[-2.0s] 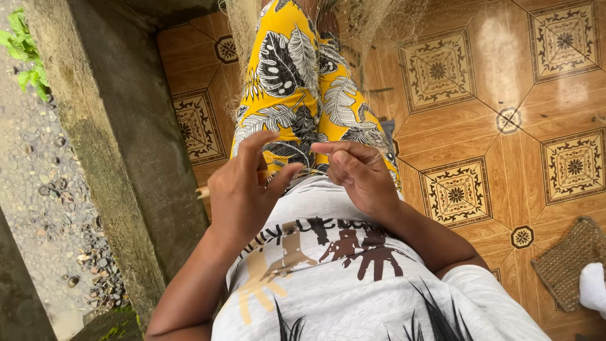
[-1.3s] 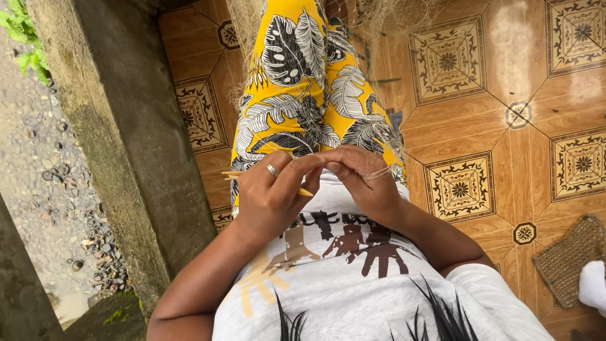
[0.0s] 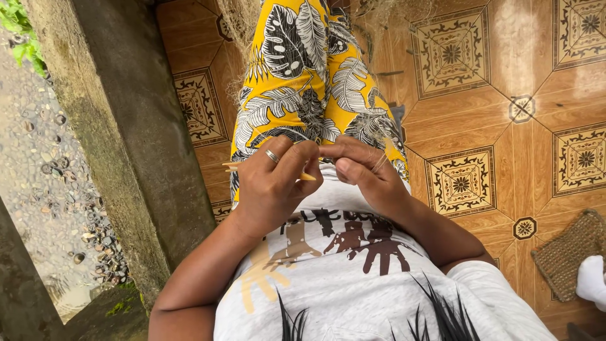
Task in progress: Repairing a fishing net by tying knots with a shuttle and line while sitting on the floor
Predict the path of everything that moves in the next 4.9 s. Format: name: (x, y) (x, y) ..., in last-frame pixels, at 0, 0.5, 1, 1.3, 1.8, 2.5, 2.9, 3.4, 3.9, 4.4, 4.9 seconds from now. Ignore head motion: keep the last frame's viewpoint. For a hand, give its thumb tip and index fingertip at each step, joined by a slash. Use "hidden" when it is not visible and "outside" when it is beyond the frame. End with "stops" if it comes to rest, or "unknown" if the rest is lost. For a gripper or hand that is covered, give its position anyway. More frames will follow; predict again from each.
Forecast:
orange netting shuttle: (270, 170) (256, 169) (260, 170) (273, 162) (273, 161) (279, 166) (260, 174) (220, 177) (233, 156) (333, 130) (324, 141)
translucent fishing net: (369, 11) (370, 10) (370, 10) (379, 6) (378, 9) (380, 18) (388, 17) outside outside outside outside
left hand: (309, 153)/(314, 153) (315, 150)/(296, 112) (299, 156)/(293, 107) (327, 159)/(319, 132) (313, 155)/(331, 131) (329, 156)/(318, 115) (311, 161)/(281, 111) (284, 156)/(250, 106) (260, 152)/(248, 121) (354, 132)/(365, 107) (359, 140)/(348, 140)
right hand: (342, 159)/(316, 145) (349, 162)/(315, 141) (357, 154)/(324, 130) (376, 145)/(337, 117) (357, 154)/(338, 155) (400, 126)/(365, 96) (414, 114)/(394, 75) (450, 96)/(426, 59) (432, 105)/(400, 94) (390, 135)/(373, 112) (359, 150)/(349, 115)

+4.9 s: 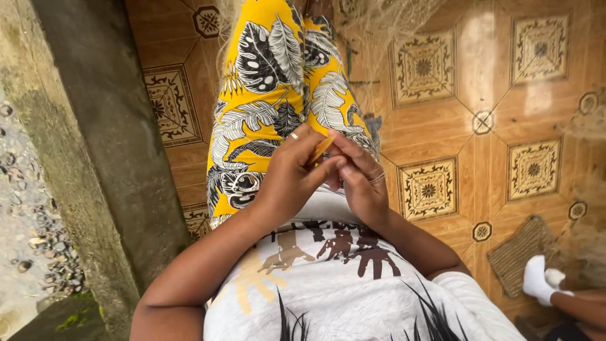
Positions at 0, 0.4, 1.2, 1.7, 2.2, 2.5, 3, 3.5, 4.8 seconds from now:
orange netting shuttle: (309, 161) (304, 160) (290, 156) (279, 161) (265, 162) (261, 162) (259, 159) (259, 158) hidden
translucent fishing net: (374, 21) (361, 23) outside (378, 22) (371, 29) (374, 37) (378, 37) (374, 38) (387, 30)
left hand: (344, 162)/(333, 160) (329, 156)/(322, 156) (303, 146)/(320, 149) (304, 136)/(321, 135) (281, 134)/(304, 124) (274, 134)/(296, 123) (265, 129)/(287, 117) (269, 130)/(289, 118) (278, 198)/(245, 166)
right hand: (344, 168)/(333, 132) (348, 160)/(334, 144) (369, 156)/(347, 130) (354, 149)/(324, 133) (357, 142)/(348, 132) (343, 146)/(325, 135) (362, 144)/(336, 126) (322, 160)/(313, 143) (348, 148)/(345, 141)

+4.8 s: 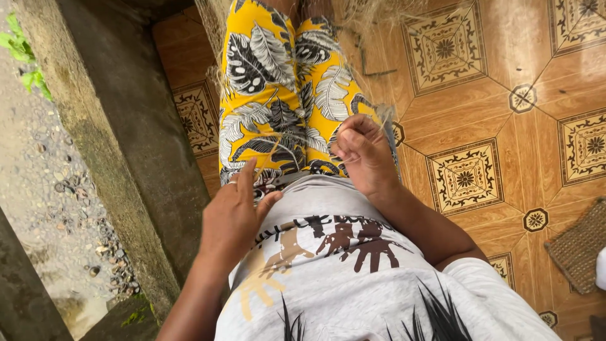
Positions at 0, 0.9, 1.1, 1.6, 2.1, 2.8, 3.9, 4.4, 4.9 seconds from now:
orange netting shuttle: hidden (291, 153) (297, 154) (322, 162) (341, 170) (353, 229) (308, 198) (308, 187) (296, 213)
translucent fishing net: (371, 13) (367, 14) (367, 11) outside (359, 4) (343, 7) (353, 6) (352, 9) (359, 10)
left hand: (280, 190)/(250, 161) (292, 155)/(295, 146) (294, 156)/(302, 144) (316, 163)/(313, 156) (335, 164)/(344, 149) (363, 239)/(355, 222) (319, 200)/(317, 148) (310, 188)/(316, 140) (301, 217)/(304, 204)
right hand: (345, 136)/(342, 129) (336, 152)/(336, 147) (338, 159)/(338, 155) (336, 173)/(339, 164) (337, 151)/(336, 156) (323, 152)/(320, 147) (330, 146)/(327, 145) (325, 148)/(322, 141) (335, 135)/(333, 131)

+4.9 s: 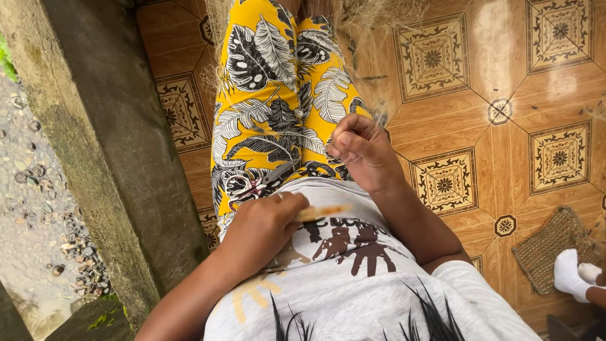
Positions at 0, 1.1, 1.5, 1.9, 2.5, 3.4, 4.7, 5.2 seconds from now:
orange netting shuttle: (295, 217) (264, 199) (252, 191) (242, 186) (226, 187) (214, 181) (260, 155) (257, 138)
translucent fishing net: (371, 16) (368, 13) (366, 8) outside outside outside outside outside
left hand: (300, 221)/(305, 208) (285, 194)/(287, 191) (269, 189)/(265, 186) (257, 185)/(253, 188) (242, 184)/(239, 183) (233, 172)/(236, 174) (306, 149)/(307, 135) (305, 142)/(301, 131)
right hand: (338, 139)/(337, 135) (325, 136)/(322, 131) (324, 135)/(323, 130) (324, 135)/(323, 129) (326, 136)/(325, 129) (328, 135)/(327, 131) (318, 149)/(319, 145) (318, 149)/(317, 145)

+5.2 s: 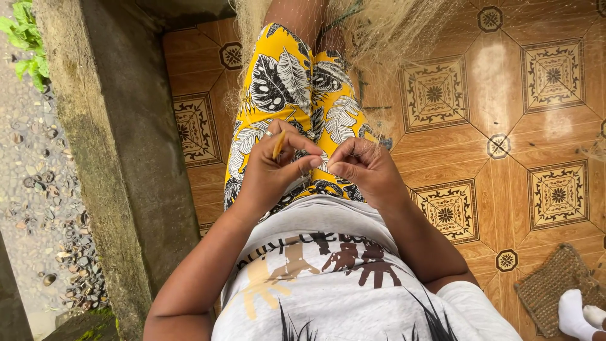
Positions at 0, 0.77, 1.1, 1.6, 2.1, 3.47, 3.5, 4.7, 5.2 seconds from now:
orange netting shuttle: (277, 152) (294, 177) (304, 187) (303, 184) (308, 184) (277, 156) (281, 158) (289, 163) (291, 161)
left hand: (321, 158)/(318, 148) (322, 161)/(332, 155) (312, 156)/(330, 158) (305, 147)/(332, 147) (308, 149)/(335, 150) (277, 172)/(280, 153) (276, 174)/(285, 158) (280, 171)/(301, 155) (283, 166)/(304, 157)
right hand: (330, 166)/(330, 163) (329, 165)/(330, 162) (332, 161)/(330, 158) (344, 163)/(333, 150) (341, 164)/(337, 153) (340, 152)/(336, 146) (339, 152)/(335, 147) (336, 156)/(333, 155) (336, 165)/(334, 162)

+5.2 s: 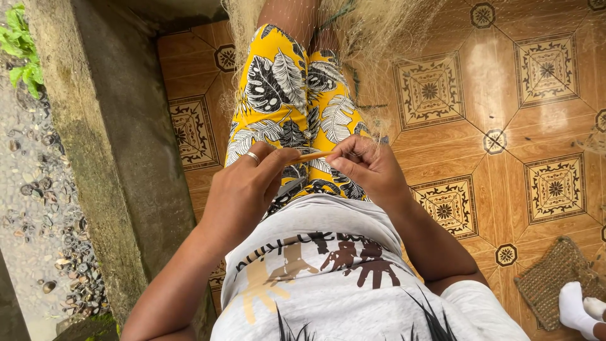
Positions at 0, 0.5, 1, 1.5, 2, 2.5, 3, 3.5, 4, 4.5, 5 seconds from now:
orange netting shuttle: (287, 161) (293, 159) (314, 151) (340, 152) (352, 159) (347, 176) (405, 270) (315, 168) (320, 186) (276, 145) (274, 150)
translucent fishing net: (374, 30) (375, 28) (382, 17) (389, 15) (392, 23) (381, 35) (364, 39) (361, 39) (363, 44) (369, 48) (375, 45)
left hand: (279, 167)/(299, 157) (284, 161)/(306, 152) (305, 152)/(305, 141) (334, 156)/(330, 96) (341, 166)/(369, 147) (367, 186)/(384, 161) (427, 285)/(436, 286) (327, 161)/(349, 148) (313, 194)/(356, 179) (320, 168)/(336, 137) (299, 159)/(308, 147)
right hand: (332, 164)/(330, 161) (331, 163)/(327, 161) (333, 165)/(328, 158) (337, 166)/(332, 159) (333, 173)/(331, 161) (332, 172)/(330, 163) (342, 154)/(335, 153) (347, 156)/(342, 143) (361, 163)/(333, 139) (346, 167)/(344, 167) (342, 162)/(341, 162)

